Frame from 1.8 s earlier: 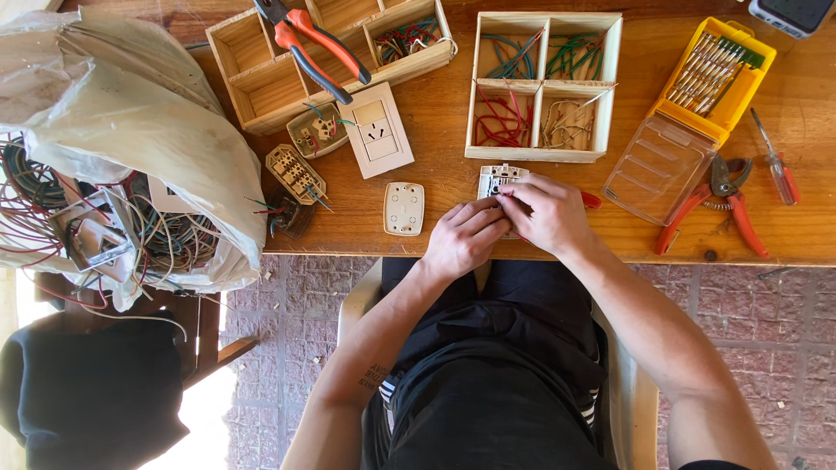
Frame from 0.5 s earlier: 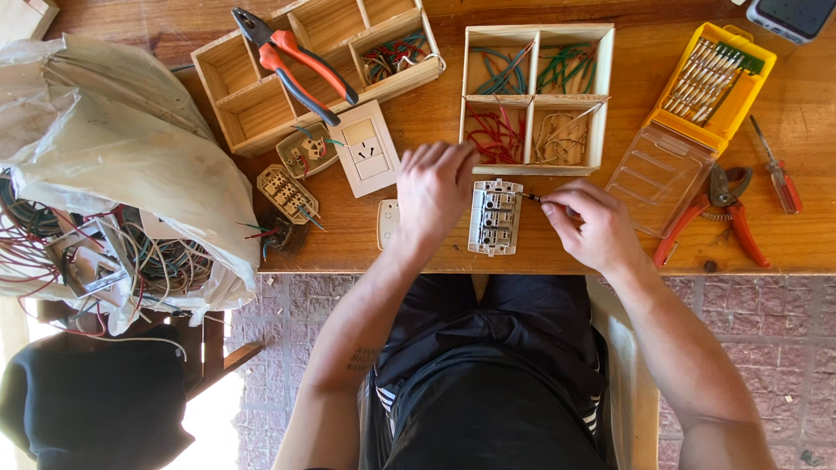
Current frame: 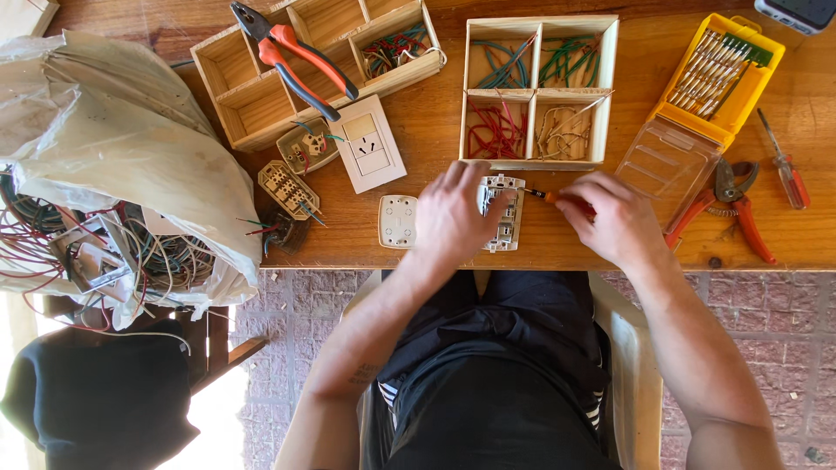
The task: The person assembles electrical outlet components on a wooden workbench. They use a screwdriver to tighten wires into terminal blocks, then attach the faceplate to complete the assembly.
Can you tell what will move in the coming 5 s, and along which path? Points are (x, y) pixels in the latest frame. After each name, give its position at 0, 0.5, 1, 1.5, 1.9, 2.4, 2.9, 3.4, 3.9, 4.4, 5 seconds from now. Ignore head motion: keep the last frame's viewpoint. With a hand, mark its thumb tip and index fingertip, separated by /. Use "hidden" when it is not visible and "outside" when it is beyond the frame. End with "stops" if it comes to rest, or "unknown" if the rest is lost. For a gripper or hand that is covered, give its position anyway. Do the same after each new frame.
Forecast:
white switch module with labelled rockers: (502, 213) (489, 203) (463, 229) (420, 156) (413, 128) stops
red screwdriver with yellow collar: (564, 201) (565, 203) (565, 201) (565, 201) (565, 201) (565, 201) (565, 201) (565, 201) (561, 198) (557, 195) (605, 206)
beige socket housing with green wire: (308, 145) (308, 145) (308, 145) (308, 145) (308, 145) (308, 145) (307, 143) (304, 181) (475, 228) (506, 219) (506, 207)
short red wire piece: hidden hidden hidden hidden hidden hidden hidden (295, 212) (485, 250) (523, 233) (523, 233)
left hand: (511, 193)/(489, 167) (485, 211)/(480, 174) (450, 213)/(458, 233) (367, 209)/(367, 187) (410, 235)/(366, 204) (414, 243)/(374, 207) (406, 242)/(368, 212) (404, 241)/(368, 213) (449, 265)/(440, 209) (512, 255)/(498, 186) (520, 244)/(496, 178)
right hand: (560, 204)/(562, 196) (564, 207)/(566, 198) (479, 229)/(489, 182) (419, 131)/(423, 107) (409, 105)/(413, 79) (353, 145)/(359, 145) (328, 158)/(331, 158) (333, 184)/(326, 195) (508, 230)/(502, 234) (555, 206)/(552, 196) (597, 211)/(609, 195)

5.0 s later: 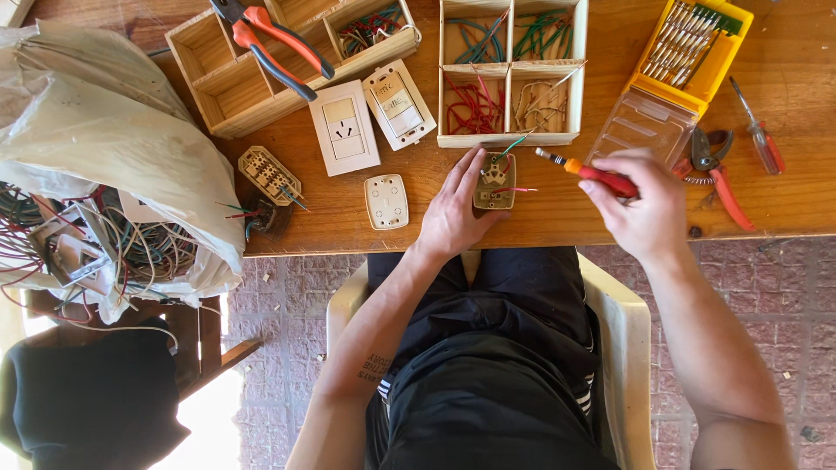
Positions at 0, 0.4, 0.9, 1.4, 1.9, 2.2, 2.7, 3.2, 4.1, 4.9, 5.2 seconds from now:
red screwdriver with yellow collar: (592, 174) (543, 195) (530, 185) (517, 187) (502, 193) (510, 185) (506, 187) (510, 180) (516, 176) stops
right hand: (583, 177)/(594, 160) (540, 194)/(551, 175) (525, 182)/(532, 165) (508, 185)/(513, 164) (498, 195)/(484, 184) (504, 190)/(502, 165) (510, 193)/(505, 177) (522, 179)/(512, 161) (513, 178)/(519, 157) (524, 175)/(528, 153) (519, 177)/(522, 156)

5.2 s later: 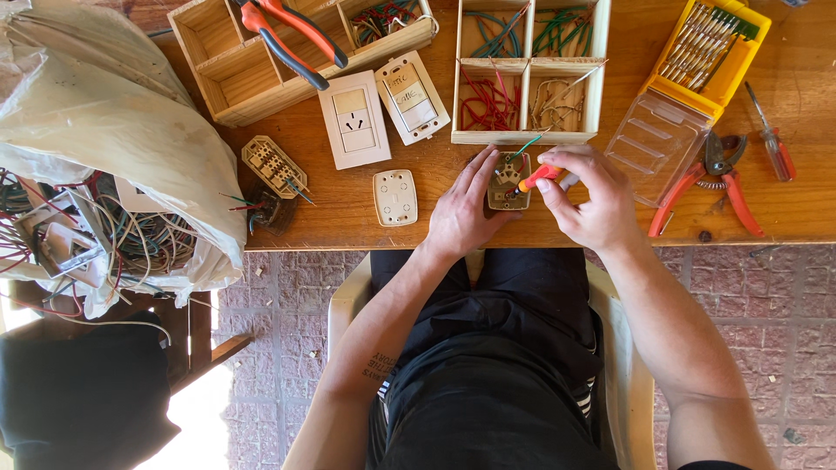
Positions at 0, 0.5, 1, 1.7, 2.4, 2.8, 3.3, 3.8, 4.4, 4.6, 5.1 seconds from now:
red screwdriver with yellow collar: (538, 176) (535, 185) (533, 179) (542, 179) (612, 171) (626, 176) (567, 189) (560, 197) (582, 183) (578, 182) (556, 182)
beige socket housing with green wire: (508, 181) (508, 181) (508, 181) (508, 181) (515, 179) (525, 173) (519, 180) (509, 186) stops
left hand: (519, 217)/(497, 153) (520, 219)/(498, 153) (521, 219)/(497, 153) (520, 218)/(498, 153) (529, 191)/(528, 175) (533, 178)/(533, 174) (528, 175)/(519, 170) (499, 121)/(495, 122) (452, 104)/(455, 87) (461, 160)/(469, 145) (515, 221)/(491, 161)
right hand: (542, 174)/(547, 153) (547, 186)/(538, 169) (549, 178)/(544, 160) (536, 182)/(542, 152) (636, 167)/(640, 140) (652, 173)/(655, 148) (586, 182)/(575, 158) (576, 189)/(565, 169) (592, 179)/(593, 161) (580, 180)/(586, 163) (551, 184)/(561, 167)

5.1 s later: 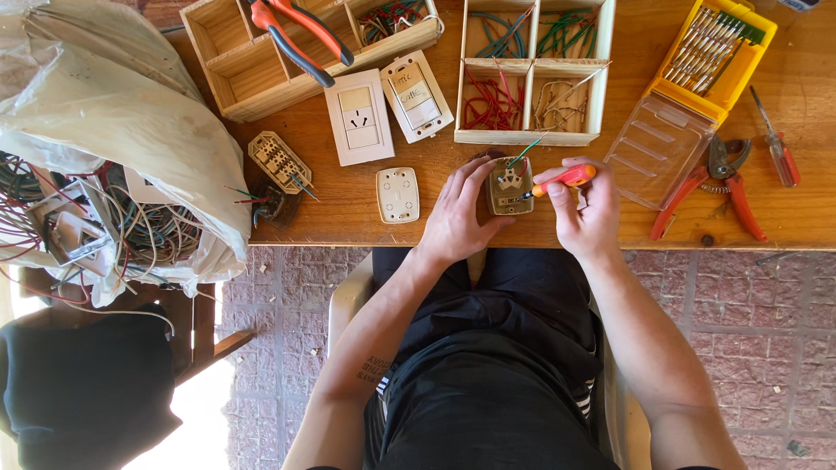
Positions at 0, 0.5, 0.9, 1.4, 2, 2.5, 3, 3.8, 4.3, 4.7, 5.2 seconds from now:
red screwdriver with yellow collar: (558, 181) (551, 183) (546, 184) (544, 188) (549, 200) (546, 204) (541, 203) (545, 199) stops
left hand: (517, 220)/(494, 160) (515, 221)/(493, 161) (514, 221)/(493, 162) (509, 216)/(508, 199) (520, 204)/(520, 198) (520, 206)/(522, 200) (520, 207)/(519, 201) (517, 219)/(501, 161) (518, 220)/(501, 161) (531, 208)/(528, 193) (526, 203)/(524, 195)
right hand: (553, 184)/(563, 166) (544, 186)/(556, 168) (538, 185)/(552, 169) (518, 189)/(548, 172) (559, 204)/(550, 188) (558, 210)/(564, 195) (545, 215)/(552, 190) (540, 198)/(572, 201) (540, 196)/(603, 219) (550, 185)/(602, 218) (541, 210)/(586, 200)

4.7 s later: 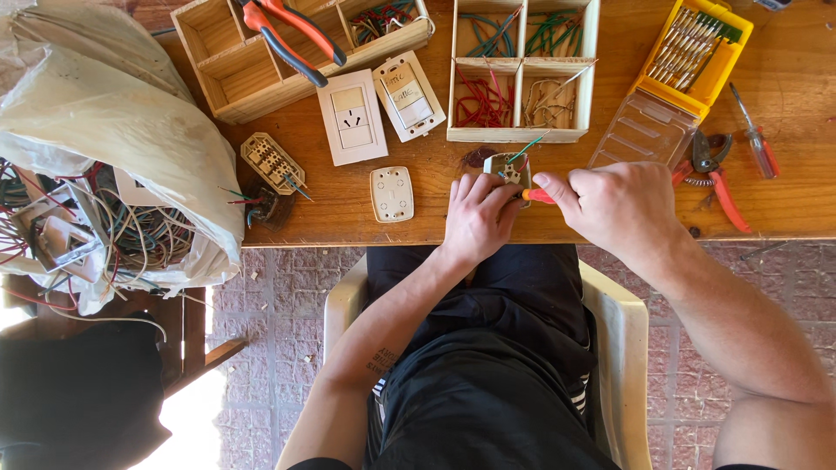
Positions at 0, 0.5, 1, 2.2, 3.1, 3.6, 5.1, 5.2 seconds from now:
red screwdriver with yellow collar: (539, 196) (542, 192) (547, 195) (551, 188) (530, 191) (528, 192) (548, 172) (544, 174)
left hand: (524, 201)/(521, 187) (520, 197)/(517, 189) (521, 198)/(520, 189) (522, 205)/(518, 185) (524, 208)/(515, 188) (518, 218)/(492, 149) stops
right hand: (543, 176)/(594, 208) (535, 202)/(578, 191) (549, 205)/(561, 186) (544, 197)/(566, 165) (541, 190)/(534, 170) (541, 198)/(547, 189) (555, 168)/(565, 168) (550, 183)/(558, 176)

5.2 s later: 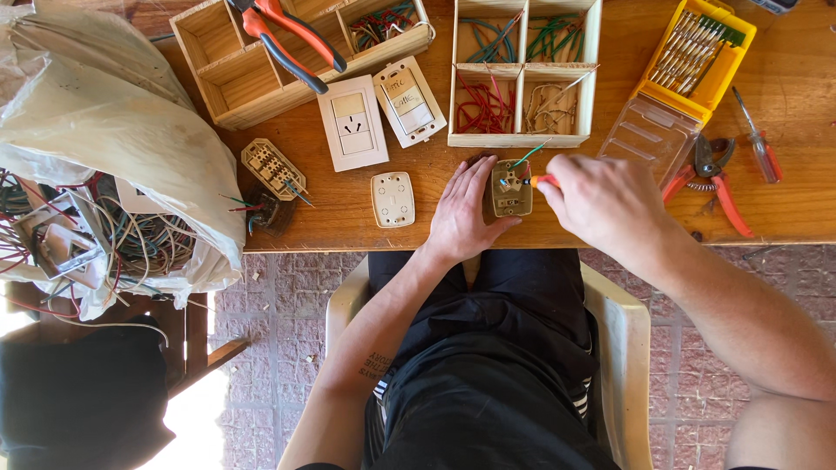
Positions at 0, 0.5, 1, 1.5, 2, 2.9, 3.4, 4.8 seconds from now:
red screwdriver with yellow collar: (545, 181) (544, 180) (544, 179) (541, 173) (537, 169) (535, 172) (537, 166) (526, 167)
right hand: (551, 191)/(559, 184) (533, 199)/(538, 181) (533, 192)/(536, 174) (545, 173)/(543, 158) (549, 171)/(543, 153) (550, 168)/(534, 160) (553, 165)/(547, 151) (532, 168)/(518, 155)

